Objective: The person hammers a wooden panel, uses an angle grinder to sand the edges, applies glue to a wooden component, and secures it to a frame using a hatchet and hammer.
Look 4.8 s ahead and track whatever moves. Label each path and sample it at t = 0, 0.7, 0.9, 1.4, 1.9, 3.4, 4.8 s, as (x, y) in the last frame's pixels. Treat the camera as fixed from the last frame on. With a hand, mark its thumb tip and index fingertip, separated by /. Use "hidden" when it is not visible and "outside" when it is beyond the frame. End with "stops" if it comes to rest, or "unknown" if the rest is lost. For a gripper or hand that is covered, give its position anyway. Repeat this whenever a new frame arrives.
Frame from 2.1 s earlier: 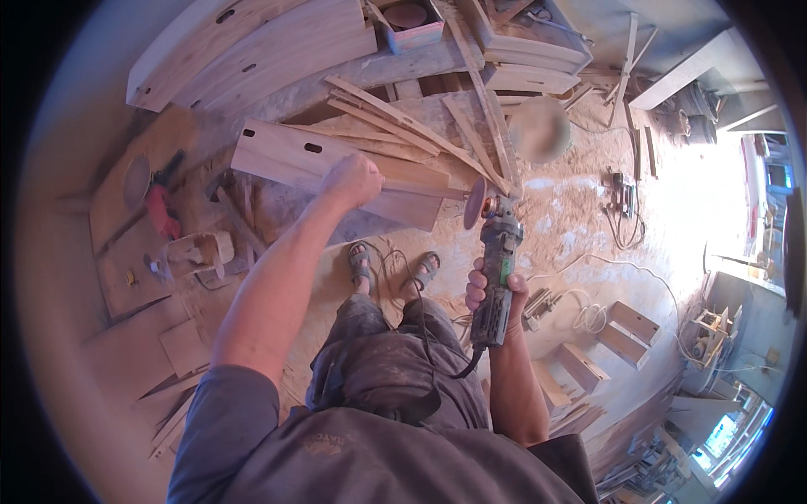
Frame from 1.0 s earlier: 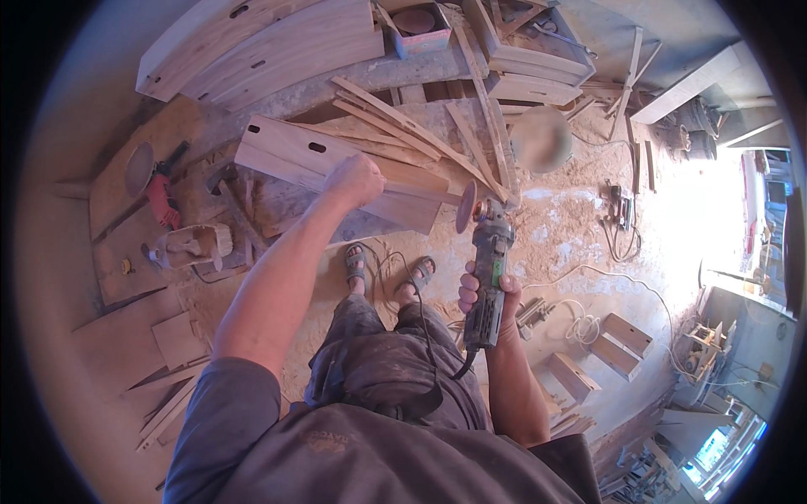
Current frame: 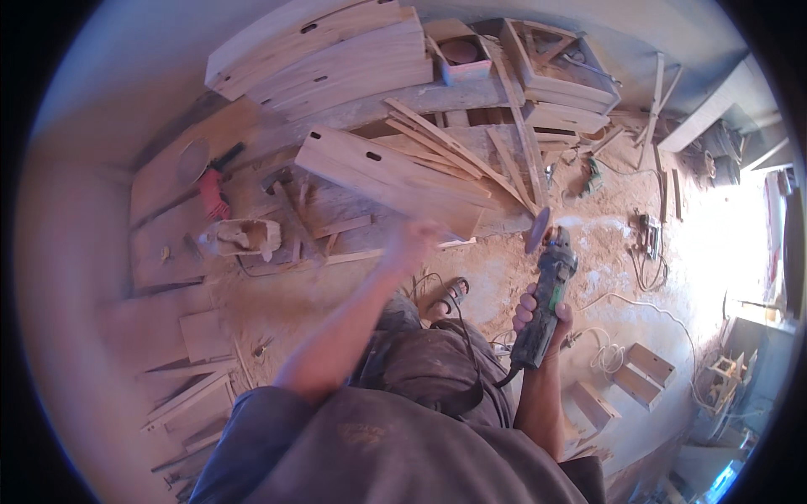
grey and green angle grinder: (546, 292) (337, 240) (266, 238) (175, 264) (201, 241) (203, 230) (203, 230)
flat wooden glue spreader: hidden (251, 253) (251, 253) (256, 247) (271, 245) (501, 248) (496, 242)
left hand: (442, 232)/(438, 236) (329, 217)/(350, 232) (258, 230)/(282, 234) (188, 254)/(199, 252) (221, 237)/(217, 241) (397, 196)/(397, 178) (442, 224)/(445, 233)
right hand: (563, 304)/(533, 287) (343, 238)/(328, 248) (265, 240)/(264, 243) (259, 264)/(264, 247) (282, 248)/(286, 242) (519, 270)/(501, 250) (522, 273)/(510, 253)

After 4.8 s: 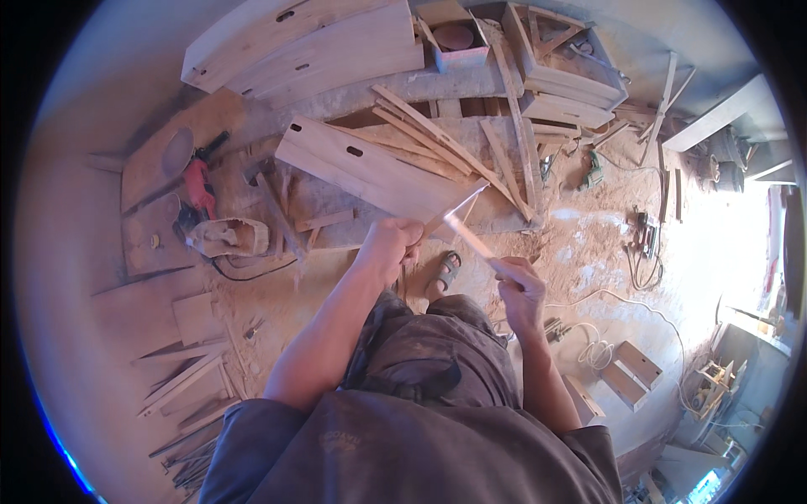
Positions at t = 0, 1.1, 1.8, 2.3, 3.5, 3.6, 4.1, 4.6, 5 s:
thin wooden shim: (451, 210) (435, 168) (448, 186) (444, 184) (486, 191) (484, 195) (425, 134) (448, 187) (457, 202)
flat wooden glue spreader: (479, 247) (464, 258) (529, 171) (511, 183) (505, 199) (503, 206) (536, 209) (487, 177) (512, 165)
left hand: (422, 227)/(426, 235) (406, 193)/(410, 177) (418, 207)/(418, 195) (416, 204)/(415, 193) (396, 193)/(422, 180) (394, 187)/(416, 173) (394, 186)/(402, 175) (409, 239)/(423, 226) (416, 243)/(446, 243)
right hand: (505, 280)/(494, 260) (499, 290)/(480, 283) (552, 215)/(542, 186) (536, 236)/(528, 203) (518, 261)/(500, 210) (523, 267)/(500, 221) (545, 269)/(530, 231) (503, 239)/(513, 206) (532, 220)/(540, 195)

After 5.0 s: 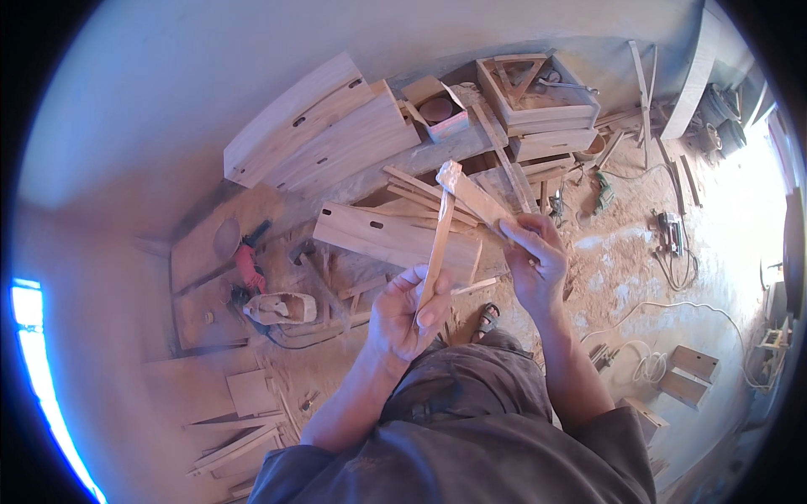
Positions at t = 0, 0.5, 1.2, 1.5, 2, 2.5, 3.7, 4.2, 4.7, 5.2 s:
thin wooden shim: (439, 242) (439, 235) (433, 233) (422, 224) (409, 212) (434, 297) (429, 316) (430, 314) (430, 312) (414, 302)
flat wooden glue spreader: (483, 205) (503, 203) (476, 197) (469, 202) (457, 259) (432, 259) (455, 266) (467, 261) (464, 227) (474, 295)
left hand: (416, 277)/(436, 272) (409, 275)/(423, 264) (411, 269)/(427, 258) (412, 266)/(418, 249) (400, 252)/(403, 238) (388, 269)/(389, 262) (405, 279)/(401, 277) (404, 283)/(402, 280) (398, 289)/(403, 281) (385, 282)/(388, 272)
right hand: (511, 244)/(504, 221) (526, 230)/(508, 215) (508, 215)/(496, 205) (501, 229)/(494, 209) (491, 284)/(482, 267) (476, 288)/(465, 271) (490, 268)/(475, 267) (502, 259)/(491, 259) (499, 223)/(490, 221) (501, 288)/(493, 288)

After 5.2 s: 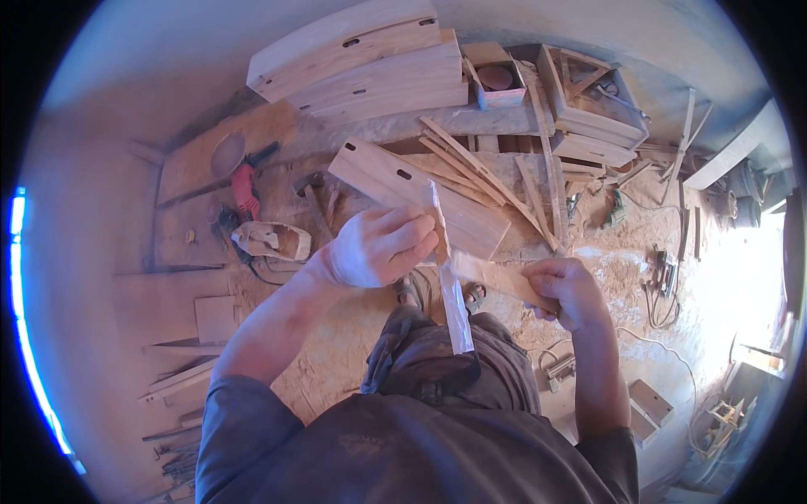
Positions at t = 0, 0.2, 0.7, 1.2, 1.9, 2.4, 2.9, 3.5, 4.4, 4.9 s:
thin wooden shim: (449, 275) (448, 273) (412, 250) (206, 220) (246, 204) (372, 149) (478, 202) (479, 207) stops
flat wooden glue spreader: (502, 280) (508, 292) (495, 265) (328, 257) hidden hidden hidden hidden hidden hidden
wooden-handled hatchet: (315, 207) (315, 207) (315, 207) (315, 207) (323, 211) (420, 303) (511, 331) (519, 322) (538, 285) (542, 269)
left hand: (420, 244)/(430, 235) (417, 246)/(425, 238) (366, 238)/(371, 234) (228, 238)/(228, 234) (251, 225)/(255, 220) (348, 178)/(353, 175) (449, 187)/(455, 188) (448, 187)/(459, 188) stops
right hand: (532, 280)/(522, 278) (538, 291)/(526, 287) (520, 271)/(509, 267) (346, 253)/(338, 250) (345, 258)/(356, 243) (430, 334)/(437, 332) (492, 344)/(493, 348) (497, 340)/(501, 346) (514, 305)/(518, 310) (520, 289)/(526, 293)

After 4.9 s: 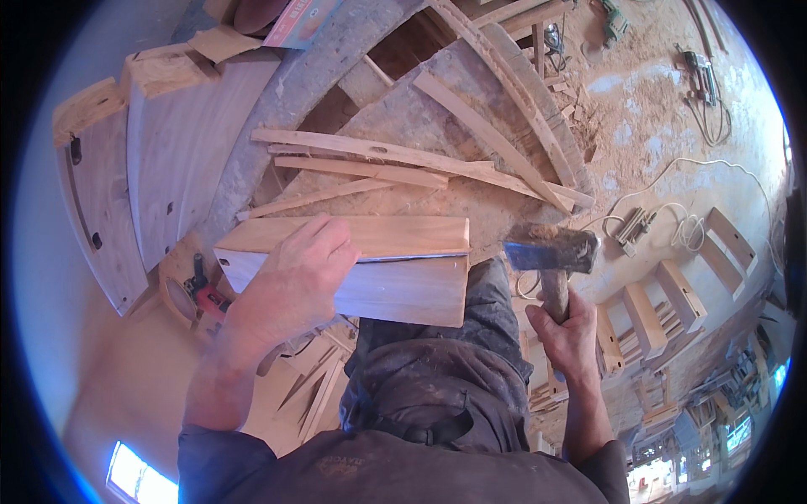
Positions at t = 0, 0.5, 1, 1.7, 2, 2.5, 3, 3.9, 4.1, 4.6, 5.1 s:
thin wooden shim: (403, 257) (407, 261) (415, 263) (234, 182) (398, 220) (418, 233) (414, 263) (369, 262) (374, 261) (363, 249) (371, 254)
wooden-handled hatchet: (555, 289) (517, 266) (536, 295) (457, 329) (440, 350) (450, 399) (403, 420) (364, 390) (358, 389) (353, 389) (351, 388)
left hand: (330, 279)/(345, 261) (342, 282)/(346, 273) (347, 273)/(362, 261) (236, 217)/(243, 208) (355, 244)/(354, 240) (364, 246)/(360, 244) (375, 261)/(372, 266) (336, 261)/(332, 269) (345, 258)/(341, 266) (333, 250)/(323, 260) (344, 252)/(331, 262)
right hand: (532, 309)/(544, 303) (524, 307)/(539, 281) (513, 303)/(528, 293) (475, 318)/(485, 293) (478, 319)/(490, 296) (485, 341)/(503, 317) (470, 344)/(489, 335) (463, 322)/(483, 309) (463, 325)/(483, 312) (456, 324)/(480, 312) (453, 332)/(475, 325)

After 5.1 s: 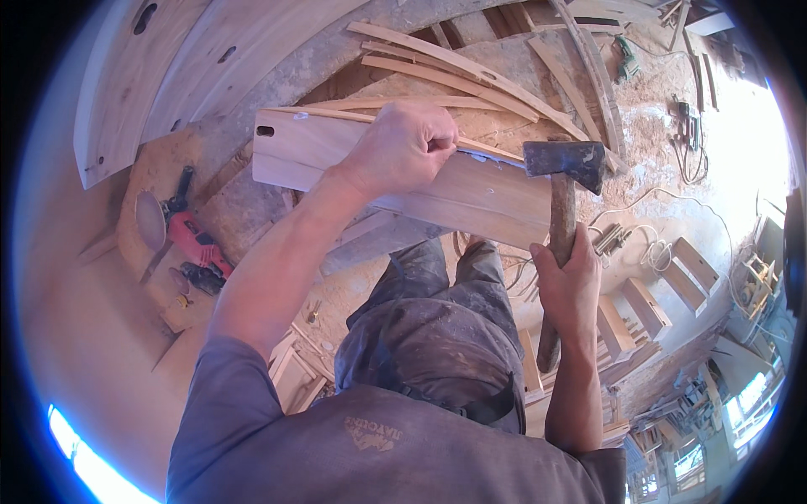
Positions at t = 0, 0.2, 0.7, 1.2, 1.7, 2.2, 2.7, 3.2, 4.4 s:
wooden-handled hatchet: (562, 217) (558, 214) (542, 212) (574, 242) (560, 234) (548, 221) (552, 219) (554, 214) (504, 205)
left hand: (446, 147)/(435, 150) (444, 148)/(438, 153) (444, 148)/(444, 151) (497, 168)/(500, 157) (504, 168)/(502, 167) (505, 171)/(504, 170) (477, 165)/(480, 164) (451, 159)/(461, 160) (415, 145)/(431, 115)
right hand: (539, 248)/(558, 243) (534, 244)/(556, 235) (517, 238)/(538, 224) (539, 261)/(556, 259) (536, 256)/(559, 240) (535, 254)/(556, 236) (537, 255)/(557, 239) (527, 246)/(552, 231) (496, 246)/(518, 231)

